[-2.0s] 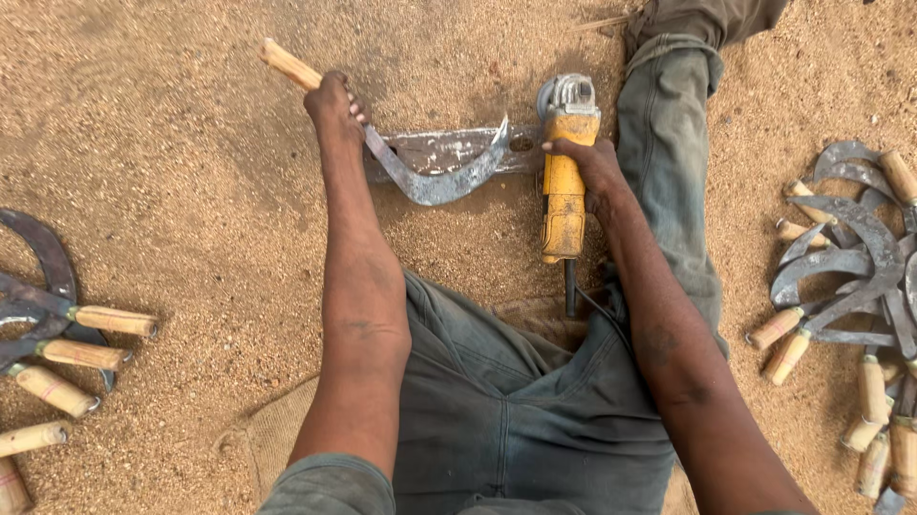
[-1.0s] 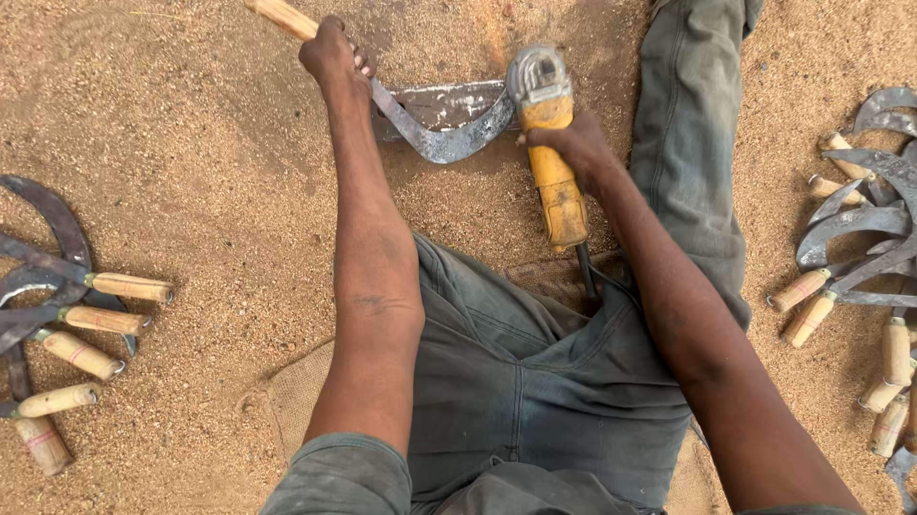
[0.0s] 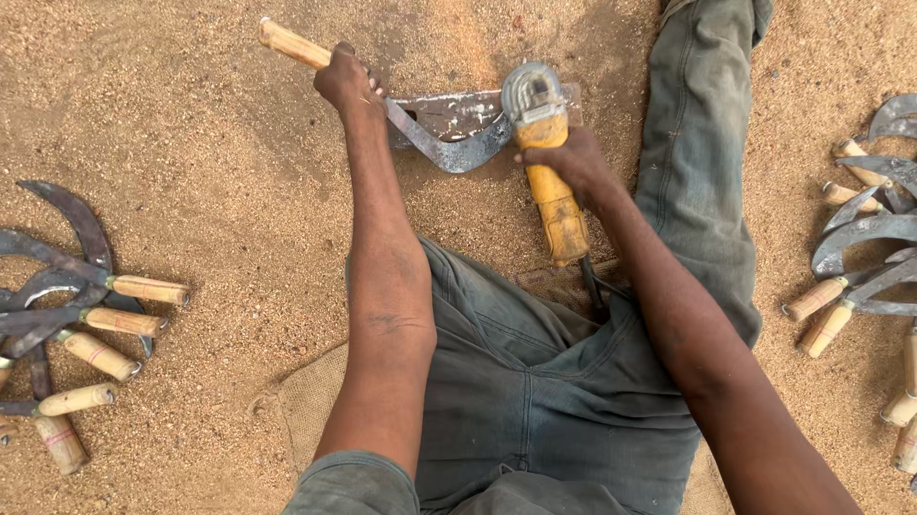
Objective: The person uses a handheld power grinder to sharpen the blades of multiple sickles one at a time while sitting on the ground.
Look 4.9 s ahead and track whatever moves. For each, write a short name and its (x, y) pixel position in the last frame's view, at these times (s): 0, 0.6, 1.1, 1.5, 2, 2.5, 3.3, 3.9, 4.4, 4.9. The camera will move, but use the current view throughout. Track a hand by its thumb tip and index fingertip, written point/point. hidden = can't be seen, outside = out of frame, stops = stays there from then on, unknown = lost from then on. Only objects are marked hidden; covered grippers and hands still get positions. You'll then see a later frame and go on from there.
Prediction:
yellow angle grinder: (547, 162) (540, 168) (532, 174) (522, 176) (517, 179) (506, 184) (513, 179) (509, 180) stops
wooden-handled sickle: (413, 133) (422, 128) (421, 129) (419, 128) (421, 123) stops
right hand: (522, 160)/(532, 145) (513, 169)/(523, 153) (508, 178)/(517, 162) (500, 180)/(506, 165) (497, 180)/(505, 168) (485, 181)/(491, 167) (490, 172)/(498, 155) (485, 175)/(496, 163) (484, 173)/(490, 158) (480, 171)/(488, 157)

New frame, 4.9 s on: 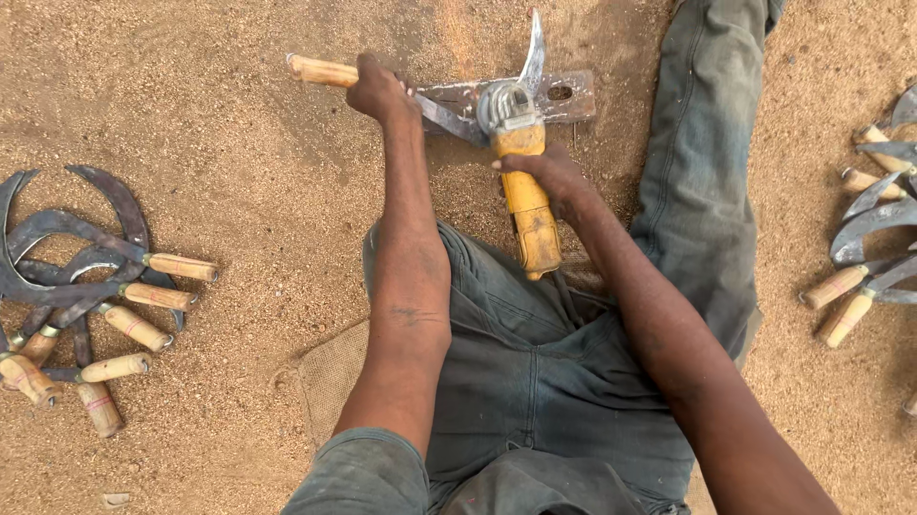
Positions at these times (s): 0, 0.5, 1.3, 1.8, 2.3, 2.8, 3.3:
yellow angle grinder: (521, 177) (511, 178) (511, 173) (515, 172) (521, 169) (520, 164) (536, 160)
right hand: (498, 169)/(507, 155) (491, 170)/(501, 156) (489, 167)/(498, 153) (489, 165)/(497, 151) (494, 162)/(504, 146) (496, 161)/(507, 144) (511, 154)/(521, 146)

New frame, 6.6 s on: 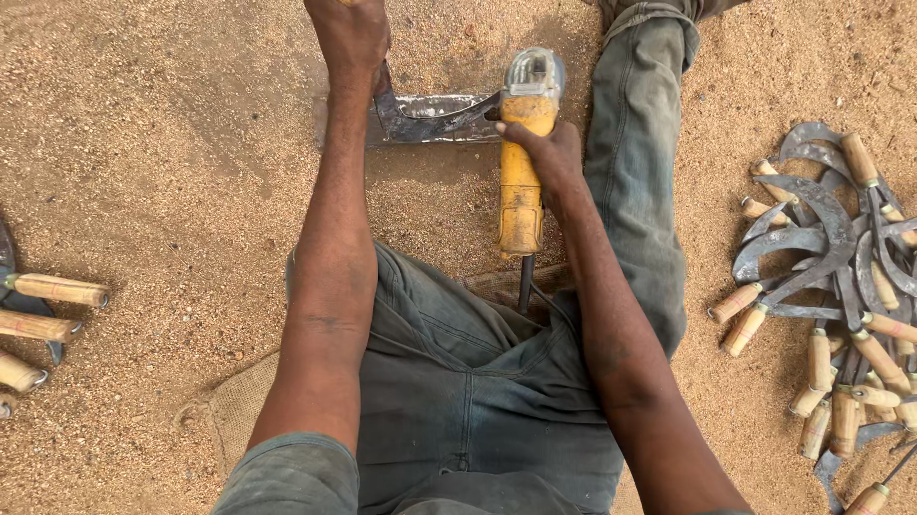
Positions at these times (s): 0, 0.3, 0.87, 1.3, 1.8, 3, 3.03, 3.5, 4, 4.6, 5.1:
yellow angle grinder: (524, 152) (568, 151) (540, 177) (503, 193) (501, 192) (493, 190) (497, 191) (504, 186) (527, 180) (538, 180) (573, 160)
wooden-handled sickle: (390, 114) (417, 110) (428, 170) (441, 160) (439, 159) (436, 166) (437, 174) (438, 177) (428, 183) (418, 185) (369, 67)
left hand: outside (429, 37)/(426, 53) (434, 203)/(425, 193) (457, 204)/(459, 209) (462, 194)/(459, 204) (461, 205)/(458, 215) (462, 206)/(458, 218) (469, 218)/(463, 219) (460, 219)/(452, 220) (452, 219)/(450, 221) (396, 71)/(415, 99)
right hand: (503, 130)/(512, 129) (560, 119)/(553, 120) (524, 153)/(520, 149) (486, 183)/(486, 170) (484, 180)/(484, 174) (477, 176)/(480, 163) (479, 174)/(483, 160) (484, 170)/(488, 166) (510, 158)/(512, 158) (526, 150)/(526, 150) (568, 125)/(558, 126)

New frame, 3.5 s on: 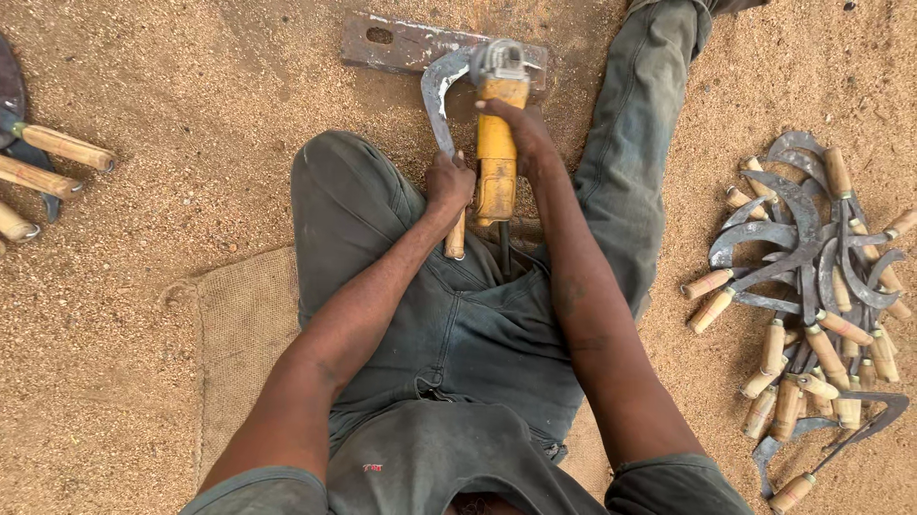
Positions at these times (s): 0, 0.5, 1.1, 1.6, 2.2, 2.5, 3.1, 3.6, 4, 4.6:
yellow angle grinder: (499, 132) (522, 131) (533, 133) (567, 110) (509, 102) (493, 110) (499, 116) (544, 123) (603, 138) (514, 132)
wooden-handled sickle: (437, 119) (428, 124) (417, 124) outside outside outside outside outside outside hidden
left hand: (460, 165)/(455, 166) (451, 166)/(444, 167) (444, 164)/(441, 166) outside/(427, 23) outside outside outside outside (96, 17)/(106, 41) outside
right hand: (482, 110)/(487, 111) (508, 103)/(511, 108) (525, 99)/(526, 103) (568, 71)/(559, 76) (498, 70)/(497, 68) (484, 81)/(480, 84) (486, 90)/(483, 96) (543, 88)/(537, 90) (621, 100)/(602, 100) (529, 94)/(507, 104)

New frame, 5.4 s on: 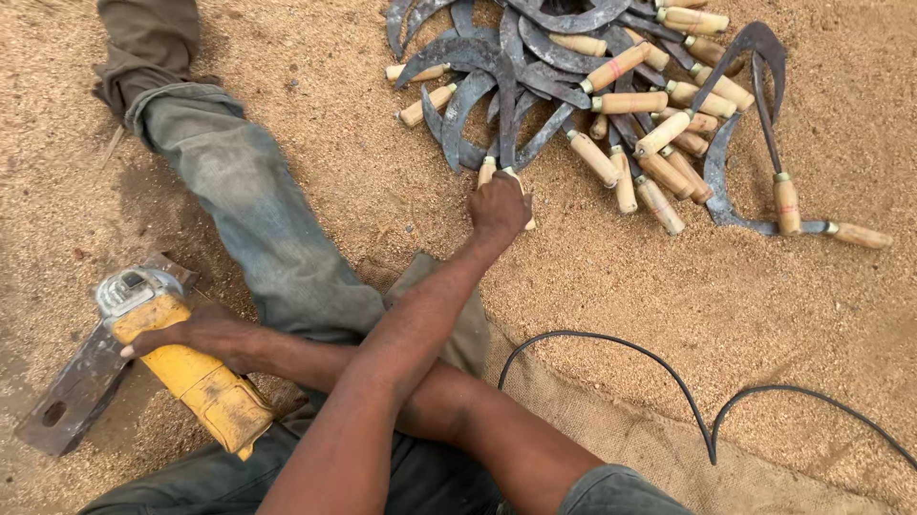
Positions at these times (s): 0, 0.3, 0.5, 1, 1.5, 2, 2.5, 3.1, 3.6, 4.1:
yellow angle grinder: (183, 362) (188, 366) (188, 388) (215, 374) (211, 338) (177, 367) (161, 367) (148, 365) (145, 369) (155, 369)
wooden-handled sickle: (507, 114) (501, 114) (474, 129) outside outside outside outside outside outside outside
left hand: (530, 200)/(495, 186) (506, 197)/(468, 184) (437, 179)/(426, 184) outside outside outside outside outside outside outside
right hand: (148, 366)/(153, 363) (137, 355)/(158, 350) (126, 377)/(148, 373) (157, 356)/(177, 359) (160, 328)/(179, 330) (121, 367)/(146, 349) (101, 382)/(134, 352) (83, 381)/(127, 355) (83, 386)/(120, 364) (92, 385)/(134, 356)

